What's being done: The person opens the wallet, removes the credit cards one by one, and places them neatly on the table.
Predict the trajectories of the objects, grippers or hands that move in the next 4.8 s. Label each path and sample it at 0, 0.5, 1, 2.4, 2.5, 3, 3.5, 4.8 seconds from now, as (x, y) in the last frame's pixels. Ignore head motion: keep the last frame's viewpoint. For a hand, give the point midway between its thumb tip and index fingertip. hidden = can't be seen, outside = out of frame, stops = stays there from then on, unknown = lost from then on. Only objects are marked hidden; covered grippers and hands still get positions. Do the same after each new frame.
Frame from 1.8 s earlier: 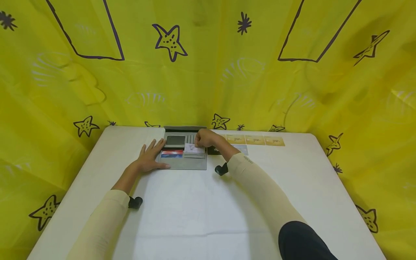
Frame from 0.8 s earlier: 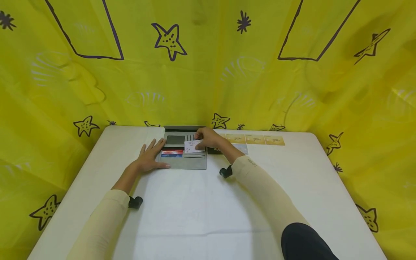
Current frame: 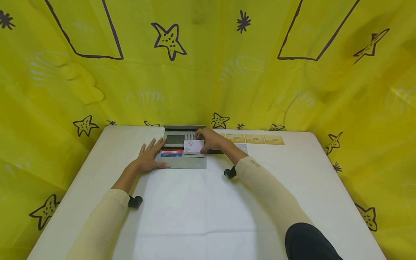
pale pink patterned card: (194, 146) (194, 146) (195, 143) (212, 144) (213, 144) (224, 145) (234, 148) (256, 150)
right hand: (200, 146) (200, 147) (202, 143) (220, 144) (222, 145) (233, 146) (243, 148) (265, 151)

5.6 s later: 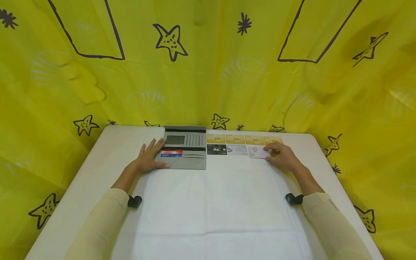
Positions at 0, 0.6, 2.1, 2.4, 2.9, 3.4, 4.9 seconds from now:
right hand: (269, 155) (265, 155) (268, 153) (261, 150) (246, 152) (247, 153) (230, 149)

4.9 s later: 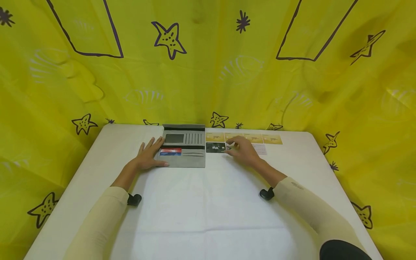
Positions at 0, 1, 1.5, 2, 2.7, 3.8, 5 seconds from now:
right hand: (229, 148) (194, 151) (182, 151) (176, 152) (177, 153) (179, 155) (179, 149)

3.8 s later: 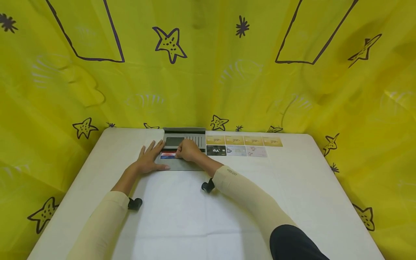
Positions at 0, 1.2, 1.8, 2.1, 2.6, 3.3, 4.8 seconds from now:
blue VIP card: (171, 157) (171, 155) (173, 151) (173, 150) (175, 150) (181, 149) (199, 150)
right hand: (179, 158) (179, 152) (181, 146) (180, 149) (180, 151) (187, 150) (206, 150)

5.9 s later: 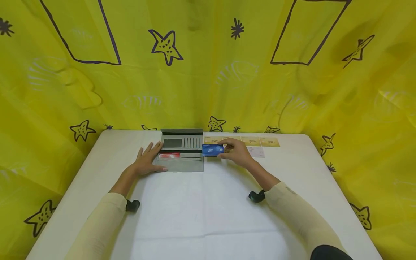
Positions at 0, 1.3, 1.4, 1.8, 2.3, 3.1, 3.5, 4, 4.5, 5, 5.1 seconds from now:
blue VIP card: (213, 150) (240, 150) (242, 150) (249, 151) (259, 151) (271, 152) stops
right hand: (221, 151) (249, 151) (250, 152) (257, 152) (267, 153) (281, 153) (284, 154) stops

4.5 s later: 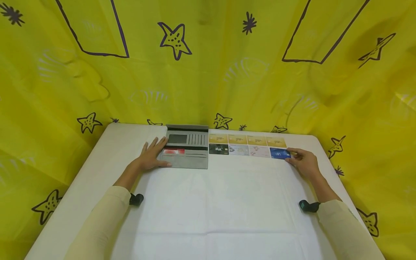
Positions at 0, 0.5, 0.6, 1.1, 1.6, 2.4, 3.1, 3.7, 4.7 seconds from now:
right hand: (291, 155) (291, 154) (291, 154) (291, 153) (291, 153) (285, 151) (269, 150) (246, 152) (211, 156)

